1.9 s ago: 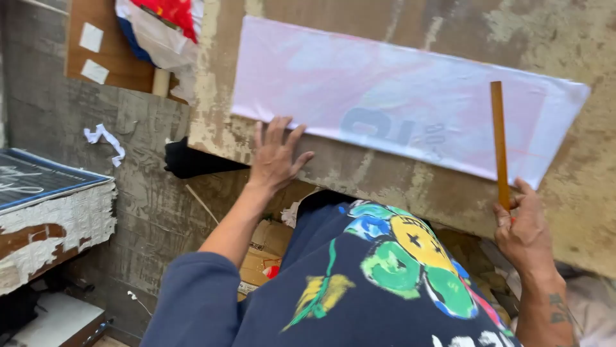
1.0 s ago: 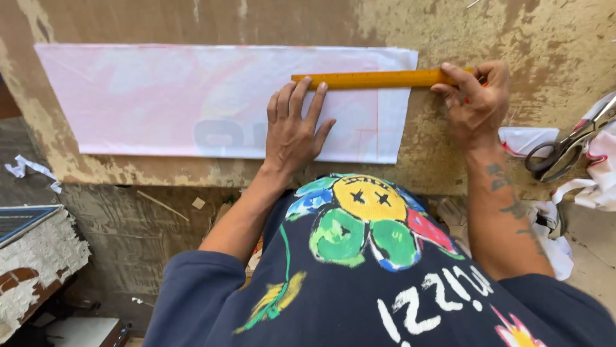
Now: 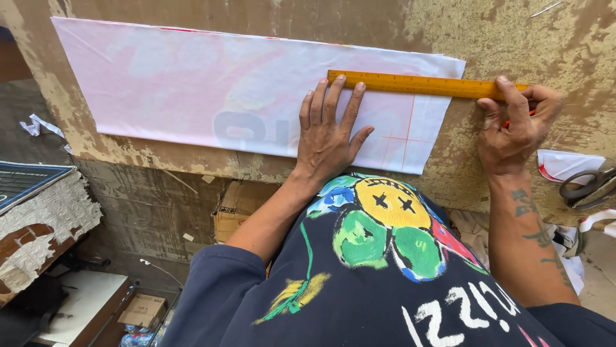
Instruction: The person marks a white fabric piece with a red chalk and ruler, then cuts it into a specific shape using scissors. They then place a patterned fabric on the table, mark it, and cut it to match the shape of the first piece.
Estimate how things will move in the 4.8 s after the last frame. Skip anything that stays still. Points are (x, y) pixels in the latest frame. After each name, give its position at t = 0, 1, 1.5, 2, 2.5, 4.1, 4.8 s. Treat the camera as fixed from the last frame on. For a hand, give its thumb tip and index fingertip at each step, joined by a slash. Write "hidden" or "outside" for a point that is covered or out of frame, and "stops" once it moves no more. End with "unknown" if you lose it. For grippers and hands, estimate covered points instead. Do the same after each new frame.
yellow wooden ruler: (428, 86) (429, 85) (426, 87) (456, 108) (408, 104) (287, 76) outside
red tailor's chalk: (515, 119) (405, 57) (327, 65) (383, 103) (437, 138) (322, 52) (410, 114)
left hand: (373, 125)/(361, 87) (388, 138)/(374, 87) (391, 140)/(364, 87) (410, 158)/(398, 105) (310, 143)/(312, 119) (302, 112)/(305, 56) (339, 3)/outside
right hand: (492, 90)/(502, 76) (418, 61)/(410, 47) (339, 63)/(329, 63) unknown

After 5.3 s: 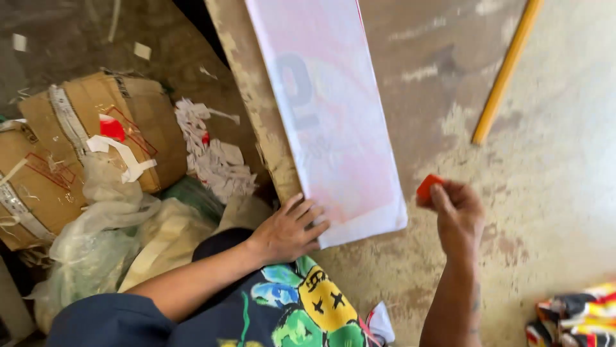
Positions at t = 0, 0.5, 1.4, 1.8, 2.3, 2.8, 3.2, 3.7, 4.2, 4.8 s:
red tailor's chalk: (429, 188) (387, 210) (375, 206) (368, 186) (364, 154) (405, 146) (381, 206) (375, 206) (368, 185) (365, 157)
left hand: (323, 244)/(331, 220) (348, 257)/(352, 244) (368, 251)/(376, 236) (372, 250)/(376, 235) (372, 249)/(375, 237) (370, 255)/(377, 240) (368, 254)/(376, 237) (368, 253)/(377, 237) stops
right hand: (433, 186)/(436, 184) (381, 211)/(386, 208) (372, 207)/(379, 206) (368, 186)/(373, 187) (360, 151)/(368, 157) (400, 145)/(408, 149) (378, 211)/(382, 208) (374, 210)/(380, 208) (368, 189)/(373, 187) (359, 154)/(368, 160)

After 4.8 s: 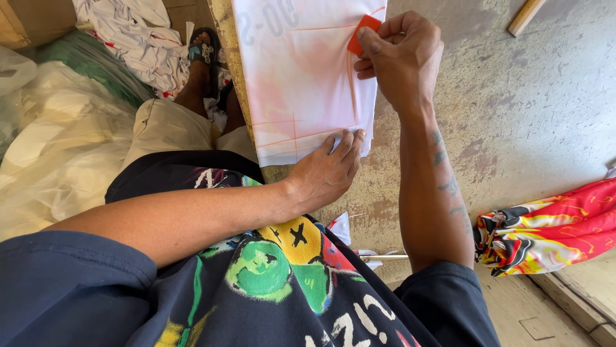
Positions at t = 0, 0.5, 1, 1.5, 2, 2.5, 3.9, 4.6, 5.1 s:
red tailor's chalk: (364, 35) (454, 26) stops
large metal scissors: (377, 256) (377, 256) (377, 256) (370, 258) (235, 183) (224, 162) (253, 140) (269, 104) (301, 89)
left hand: (348, 165)/(358, 145) (350, 161)/(359, 145) (363, 147)/(369, 147) (325, 84)/(350, 88) (330, 63)/(366, 61) (322, 76)/(366, 68) (320, 72)/(369, 71) (334, 72)/(371, 71) (338, 65)/(368, 67)
right hand: (362, 26)/(374, 38) (456, 31)/(453, 45) (363, 249)/(363, 256) (333, 248)/(349, 264) (148, 189)/(202, 192) (143, 152)/(205, 169) (179, 105)/(226, 140) (221, 41)/(248, 105) (282, 3)/(273, 82)

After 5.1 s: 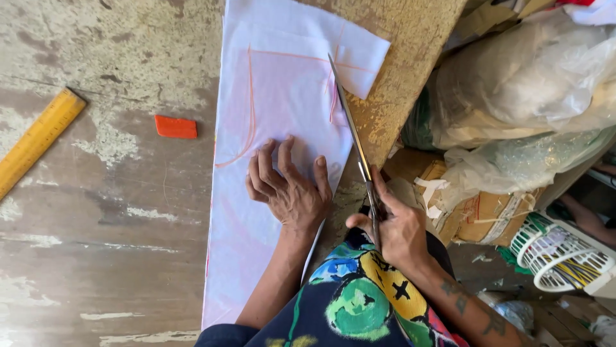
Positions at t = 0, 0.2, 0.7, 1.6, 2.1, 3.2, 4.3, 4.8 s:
large metal scissors: (363, 162) (354, 166) (342, 134) (453, 79) (402, 75) (376, 65) outside outside
left hand: (319, 157)/(289, 140) (316, 158)/(289, 139) (307, 160)/(288, 139) (351, 151)/(344, 147) (373, 142)/(351, 140) (378, 142)/(354, 135) (357, 97)/(342, 85) (359, 87)/(342, 81)
right hand: (349, 224)/(377, 172) (333, 224)/(355, 177) (323, 193)/(346, 146) (505, 134)/(475, 74) (456, 109)/(422, 75) (419, 105)/(392, 57) outside outside

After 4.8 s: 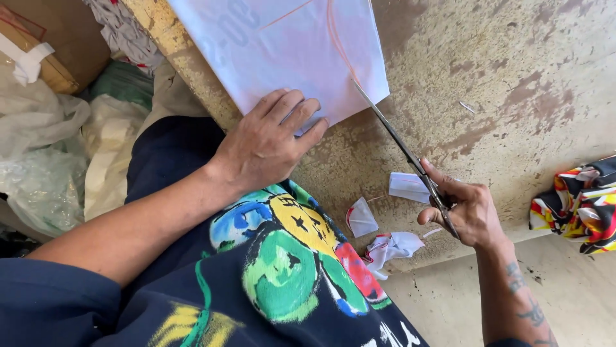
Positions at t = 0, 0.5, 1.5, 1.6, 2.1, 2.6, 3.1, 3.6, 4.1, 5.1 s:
large metal scissors: (416, 164) (417, 162) (413, 150) (413, 151) (401, 139) (386, 147) (354, 150) (326, 147) (300, 132) (267, 100)
left hand: (308, 132)/(320, 121) (312, 130)/(323, 119) (312, 125)/(326, 117) (312, 127)/(326, 117) (308, 124)/(322, 114) (304, 137)/(331, 113) (291, 145)/(308, 124) (273, 115)/(295, 93) (259, 78)/(272, 57) outside
right hand: (420, 218)/(426, 164) (427, 214)/(426, 165) (456, 202)/(424, 152) (446, 198)/(425, 152) (398, 201)/(418, 143) (376, 209)/(400, 150) (336, 206)/(370, 157) (295, 200)/(337, 156) (258, 184)/(310, 146) (200, 136)/(273, 118)

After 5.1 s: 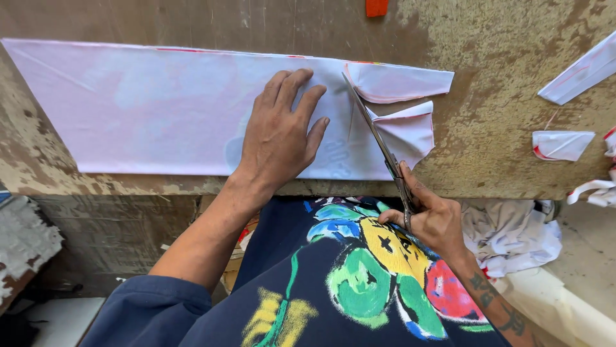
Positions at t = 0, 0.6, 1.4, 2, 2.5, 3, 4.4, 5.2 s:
large metal scissors: (387, 156) (371, 153) (549, 110) (551, 103) stops
left hand: (322, 118)/(320, 89) (317, 115)/(318, 85) (158, 149)/(110, 108) (284, 159)/(287, 132) (274, 77)/(266, 36) outside unknown
right hand: (380, 218)/(404, 168) (355, 210)/(385, 163) (503, 152)/(567, 111) (373, 142)/(396, 112) (333, 46)/outside unknown

